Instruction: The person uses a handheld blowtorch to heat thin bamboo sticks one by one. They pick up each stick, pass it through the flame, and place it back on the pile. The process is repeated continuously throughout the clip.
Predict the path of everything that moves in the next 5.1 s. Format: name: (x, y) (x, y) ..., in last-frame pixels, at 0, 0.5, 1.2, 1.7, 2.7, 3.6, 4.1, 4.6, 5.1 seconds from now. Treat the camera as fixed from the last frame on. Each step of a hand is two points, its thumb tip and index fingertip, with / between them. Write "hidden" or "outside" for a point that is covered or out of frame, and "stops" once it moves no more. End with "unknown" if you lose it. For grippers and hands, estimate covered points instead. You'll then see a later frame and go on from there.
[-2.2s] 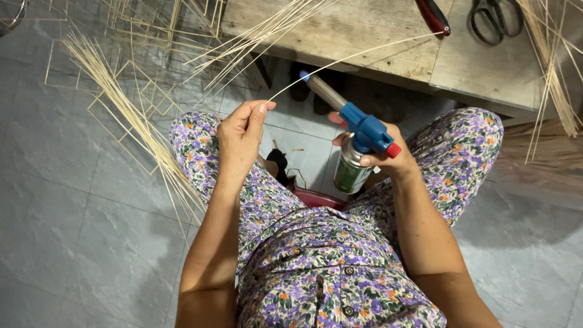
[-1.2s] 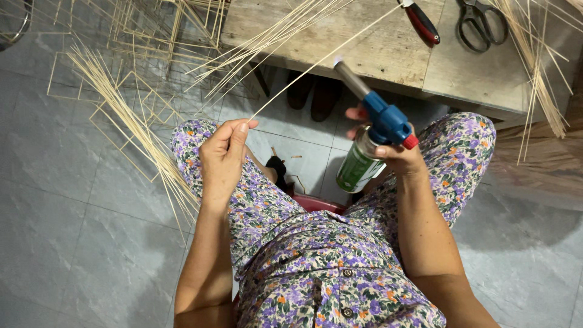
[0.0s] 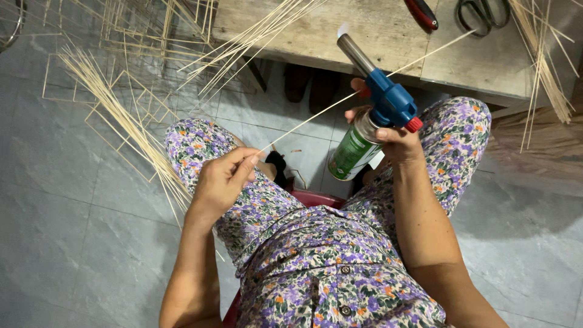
blue blowtorch on green gas canister: (381, 117) (363, 129) (369, 131) (381, 123) (411, 109) (396, 118) (392, 118) (391, 115) (388, 120)
thin bamboo stick: (314, 117) (317, 100) (299, 78) (300, 90) (297, 108) (197, 104) (78, 122) hidden hidden
left hand: (256, 159)/(260, 152) (294, 124)/(299, 119) (269, 122)/(275, 117) (264, 138)/(270, 132) (253, 157)/(259, 149) (196, 137)/(204, 126) (95, 134)/(97, 127) (133, 115)/(125, 109) (249, 67)/(242, 62)
right hand: (378, 136)/(371, 81) (362, 150)/(349, 106) (371, 155)/(353, 109) (380, 144)/(373, 92) (406, 128)/(405, 76) (398, 145)/(383, 94) (393, 139)/(381, 92) (389, 138)/(380, 91) (385, 140)/(376, 91)

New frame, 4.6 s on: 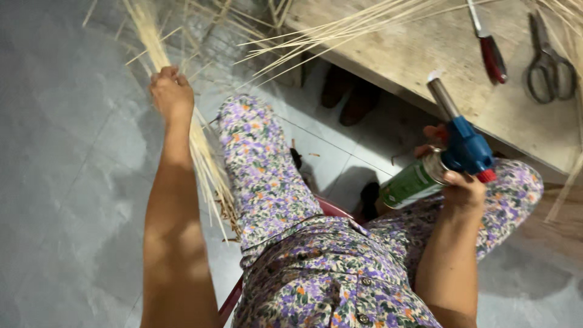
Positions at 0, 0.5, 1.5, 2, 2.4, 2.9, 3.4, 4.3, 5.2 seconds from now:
blue blowtorch on green gas canister: (453, 157) (448, 160) (444, 158) (442, 160) (410, 158) (427, 150) (428, 156) (409, 168) (422, 161)
thin bamboo stick: hidden hidden (353, 37) (370, 81) (432, 102) (447, 114) (389, 98) (399, 94) (393, 99)
left hand: (180, 77)/(175, 69) (310, 66)/(305, 59) (308, 68)/(316, 62) (323, 120)/(331, 114) (364, 149)/(369, 141) (345, 164)/(349, 154) (324, 129)/(329, 125) (321, 126)/(324, 123) (298, 137)/(304, 132)
right hand: (446, 178)/(446, 130) (443, 178)/(442, 129) (440, 176)/(440, 131) (441, 179)/(435, 129) (409, 178)/(399, 136) (425, 167)/(422, 120) (427, 177)/(420, 130) (407, 188)/(395, 146) (420, 180)/(411, 135)

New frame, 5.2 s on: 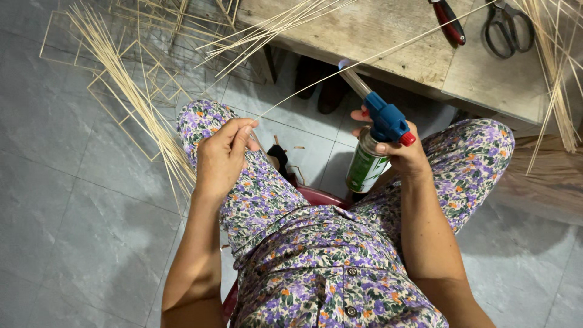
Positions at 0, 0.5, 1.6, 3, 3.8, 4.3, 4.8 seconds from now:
blue blowtorch on green gas canister: (380, 131) (389, 127) (355, 126) (370, 144) (394, 133) (405, 132) (376, 135)
thin bamboo stick: (335, 74) (330, 75) (362, 92) (319, 76) (319, 86) (317, 88) (328, 130)
left hand: (249, 128)/(256, 122) (239, 133)/(246, 126) (241, 180)/(238, 159) (268, 127)/(276, 121) (257, 141)/(264, 135) (251, 149)/(258, 142) (267, 170)/(276, 159)
right hand: (379, 150)/(367, 107) (387, 143)/(380, 102) (350, 148)/(338, 104) (372, 172)/(355, 124) (393, 154)/(387, 105) (405, 156)/(397, 101) (374, 159)/(362, 113)

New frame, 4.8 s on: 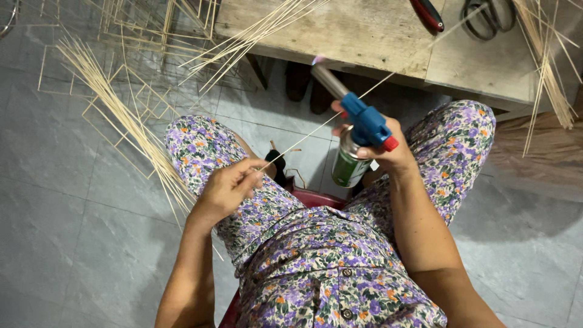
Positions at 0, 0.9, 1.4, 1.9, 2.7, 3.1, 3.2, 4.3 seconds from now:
blue blowtorch on green gas canister: (361, 132) (355, 149) (369, 136) (382, 128) (398, 118) (399, 117) (399, 113) (380, 117)
thin bamboo stick: (314, 131) (297, 81) (296, 99) (291, 109) (287, 117) (270, 109) (228, 101) hidden
left hand: (257, 176)/(266, 165) (264, 133)/(271, 125) (261, 148)/(267, 139) (254, 156)/(260, 148) (249, 162)/(256, 155) (235, 162)/(242, 153) (208, 151)/(217, 143) (156, 75)/(151, 69)
right hand: (360, 156)/(345, 111) (359, 176)/(337, 130) (371, 160)/(354, 116) (382, 151)/(372, 101) (396, 139)/(394, 86) (396, 135)/(397, 83) (396, 134)/(393, 81) (377, 136)/(374, 88)

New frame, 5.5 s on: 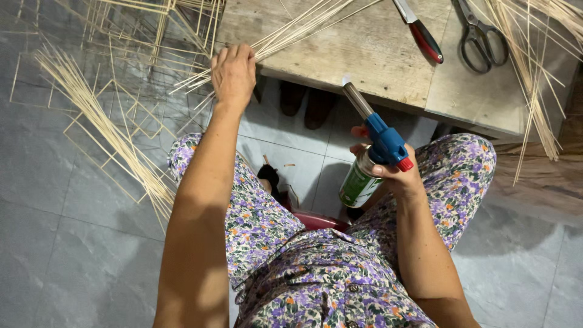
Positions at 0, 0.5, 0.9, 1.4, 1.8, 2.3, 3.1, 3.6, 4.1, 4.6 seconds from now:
blue blowtorch on green gas canister: (377, 153) (377, 153) (379, 152) (380, 152) (374, 153) (359, 159) (362, 148) (373, 149) (349, 176) (348, 174)
thin bamboo stick: hidden (296, 33) (307, 34) (341, 54) (353, 68) (369, 90) (382, 101) (332, 122) (322, 87) (329, 89)
left hand: (254, 58)/(250, 56) (257, 62)/(252, 54) (275, 76)/(278, 68) (296, 105)/(300, 100) (302, 137)/(307, 130) (322, 159)/(327, 150) (314, 181)/(319, 164) (276, 165)/(281, 160) (269, 139)/(273, 134) (271, 142)/(274, 139)
right hand: (375, 169)/(368, 126) (375, 170)/(368, 124) (377, 169)/(370, 124) (379, 169)/(372, 124) (374, 171)/(365, 125) (357, 179)/(346, 134) (359, 170)/(352, 124) (370, 166)/(365, 119) (351, 203)/(332, 163) (350, 199)/(332, 161)

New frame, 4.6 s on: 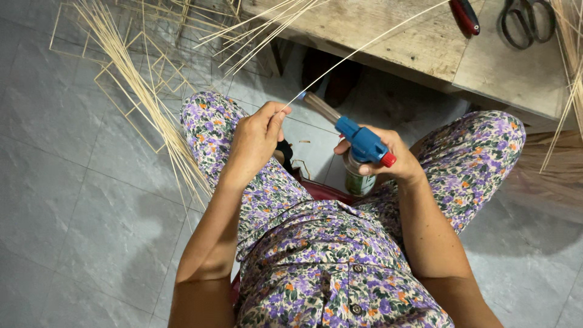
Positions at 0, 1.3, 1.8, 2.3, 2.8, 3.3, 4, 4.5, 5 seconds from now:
blue blowtorch on green gas canister: (361, 150) (395, 128) (399, 124) (378, 130) (371, 144) (368, 148) (386, 137) (401, 130) (408, 127)
thin bamboo stick: (346, 58) (338, 70) (340, 105) (347, 112) (338, 80) (324, 73) (321, 86) (314, 99) (319, 131)
left hand: (283, 113)/(287, 110) (251, 141)/(258, 136) (243, 167)/(253, 165) (282, 167)/(283, 144) (295, 117)/(304, 111) (285, 116)/(293, 111) (278, 130)/(286, 125) (267, 146)/(274, 140) (269, 163)/(278, 157)
right hand: (361, 175)/(344, 136) (392, 145)/(389, 100) (396, 140)/(392, 86) (375, 149)/(366, 104) (371, 168)/(356, 121) (367, 175)/(349, 129) (386, 156)/(375, 112) (398, 148)/(395, 99) (403, 147)/(400, 89)

